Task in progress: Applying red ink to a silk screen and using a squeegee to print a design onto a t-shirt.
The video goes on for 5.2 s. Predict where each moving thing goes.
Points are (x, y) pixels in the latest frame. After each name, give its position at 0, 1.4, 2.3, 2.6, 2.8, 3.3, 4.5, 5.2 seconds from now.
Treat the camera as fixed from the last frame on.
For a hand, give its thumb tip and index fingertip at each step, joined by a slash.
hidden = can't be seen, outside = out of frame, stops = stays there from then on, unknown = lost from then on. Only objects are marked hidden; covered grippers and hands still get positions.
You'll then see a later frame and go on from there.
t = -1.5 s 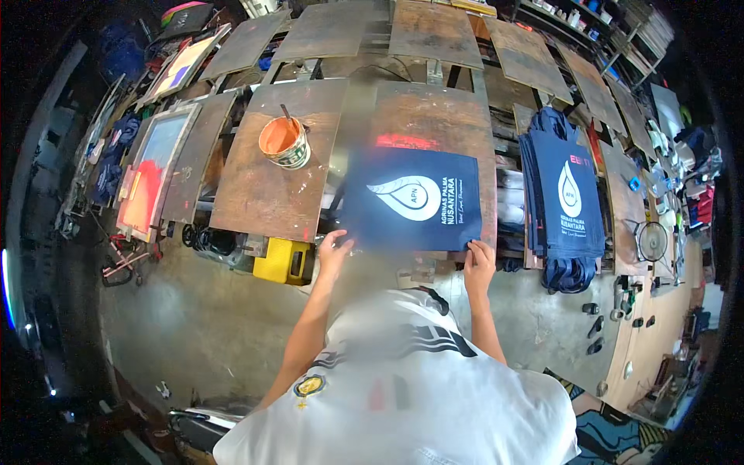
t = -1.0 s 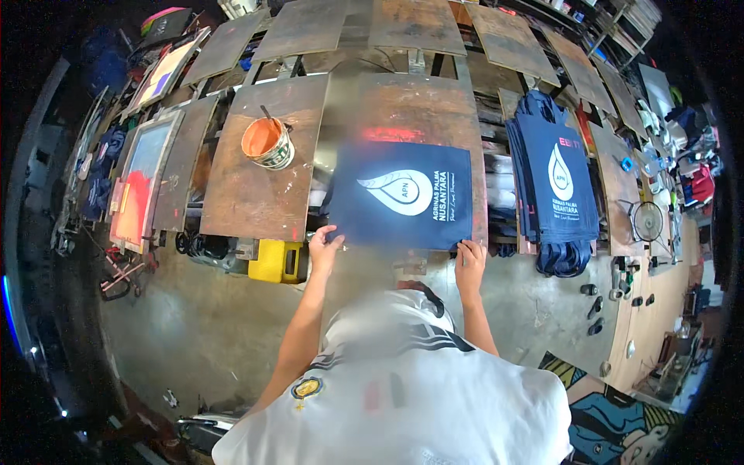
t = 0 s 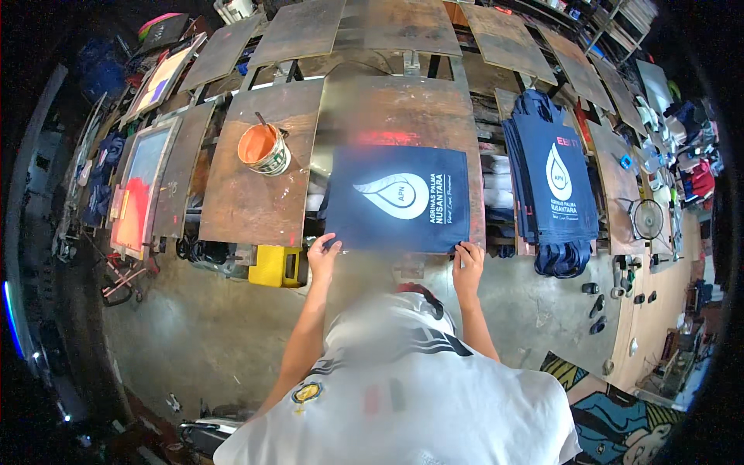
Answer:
left hand: (341, 245)/(334, 236) (338, 242)/(331, 233) (365, 212)/(344, 195) (348, 204)/(344, 204) (353, 206)/(344, 206) (354, 202)/(348, 209) (394, 200)/(377, 178) (392, 197)/(375, 178)

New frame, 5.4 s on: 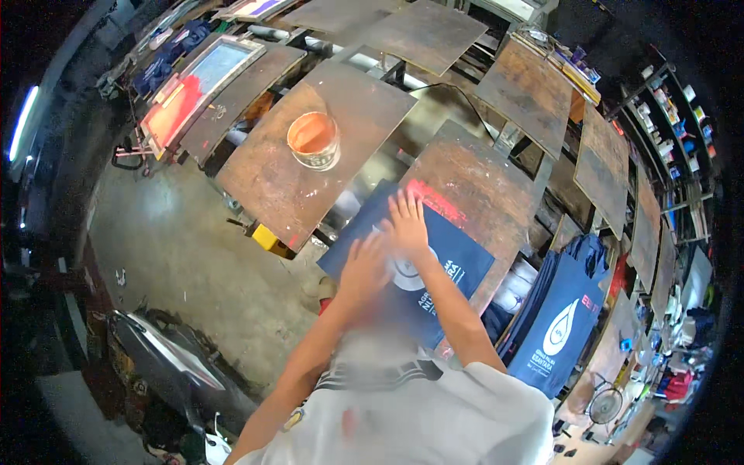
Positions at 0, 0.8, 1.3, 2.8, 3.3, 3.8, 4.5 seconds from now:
left hand: (394, 272)/(389, 244) (396, 281)/(395, 252) (398, 279)/(398, 253) (334, 260)/(345, 239) (331, 246)/(336, 234) (333, 250)/(335, 236) (407, 290)/(415, 271)
right hand: (386, 221)/(394, 197) (430, 274)/(455, 256) (410, 297)/(438, 280) (409, 299)/(431, 290) (411, 302)/(434, 294) (415, 307)/(438, 300) (431, 301)/(449, 287)

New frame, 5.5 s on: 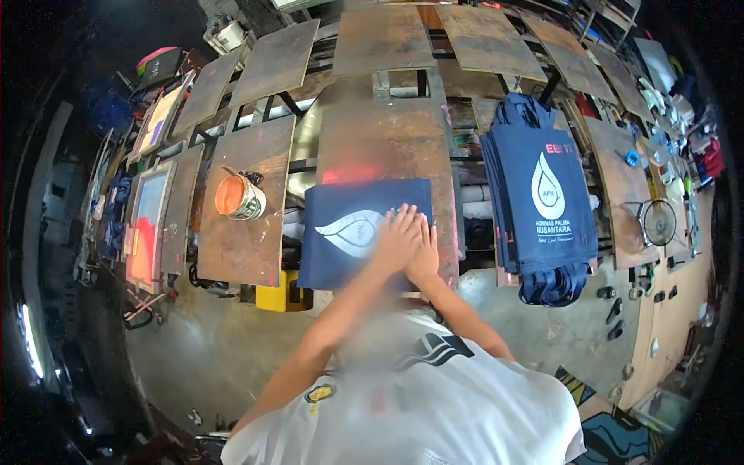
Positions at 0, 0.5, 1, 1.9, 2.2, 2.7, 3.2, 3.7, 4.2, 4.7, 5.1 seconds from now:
left hand: (415, 236)/(414, 212) (363, 224)/(353, 202) (407, 214)/(404, 190) (380, 230)/(369, 206) (348, 250)/(336, 229) (383, 260)/(380, 237) (340, 257)/(331, 238) (333, 245)/(326, 225) (393, 236)/(393, 213) (336, 227)/(323, 208) (328, 255)/(318, 235)
right hand: (402, 245)/(409, 221) (401, 247)/(414, 221) (406, 214)/(414, 191) (399, 216)/(411, 192) (397, 219)/(409, 196) (388, 251)/(399, 225) stops

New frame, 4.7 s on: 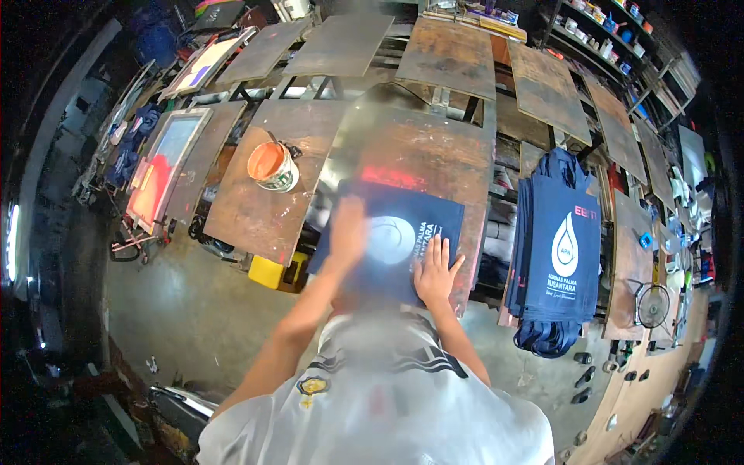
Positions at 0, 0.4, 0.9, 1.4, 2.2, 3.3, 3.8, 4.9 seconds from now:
left hand: (367, 224)/(359, 202) (351, 250)/(347, 227) (350, 250)/(347, 226) (331, 241)/(326, 217) (341, 226)/(340, 202) (372, 208)/(374, 187) unknown
right hand: (417, 263)/(434, 240) (415, 261)/(432, 239) (355, 263)/(365, 241) (377, 242)/(397, 227) (346, 231)/(358, 215) (395, 202)/(412, 186) (403, 218)/(421, 202) (397, 261)/(415, 245)

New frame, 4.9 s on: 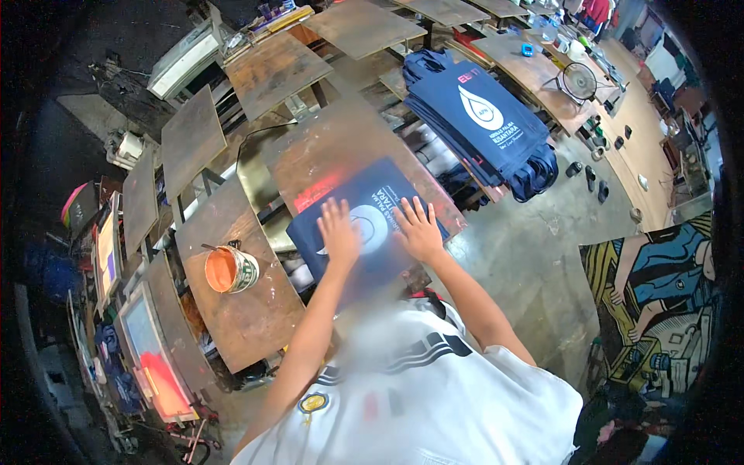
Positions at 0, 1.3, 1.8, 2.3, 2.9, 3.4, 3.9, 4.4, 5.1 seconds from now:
left hand: (358, 222)/(342, 202) (390, 190)/(383, 170) (394, 185)/(371, 164) (336, 198)/(305, 188) (338, 243)/(308, 231) (394, 242)/(369, 224) (338, 298)/(326, 295) (323, 462)/(321, 459) outside
right hand: (396, 232)/(397, 208) (403, 206)/(397, 188) (401, 195)/(400, 173) unknown

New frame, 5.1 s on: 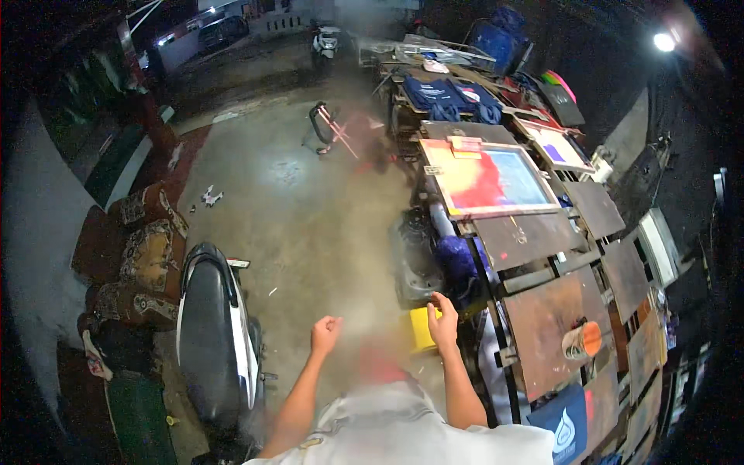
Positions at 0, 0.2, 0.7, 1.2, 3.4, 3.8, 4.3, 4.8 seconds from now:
wooden silk screen frame with red ink: (488, 178) (488, 178) (488, 178) (471, 171) (478, 166) (479, 159) (503, 176) (503, 301)
left hand: (340, 318)/(336, 323) (341, 268)/(338, 272) (376, 174)/(372, 171) (398, 122)/(397, 121) (440, 105)/(430, 120) (434, 103)/(430, 116) (455, 101)/(450, 115) (477, 178)/(462, 192)
right hand: (431, 305)/(434, 294) (435, 255)/(438, 245) (454, 186)/(460, 180) (456, 171)/(473, 180) (475, 160)/(465, 175) (466, 149)/(457, 162) (461, 161)/(448, 173) (411, 298)/(390, 305)

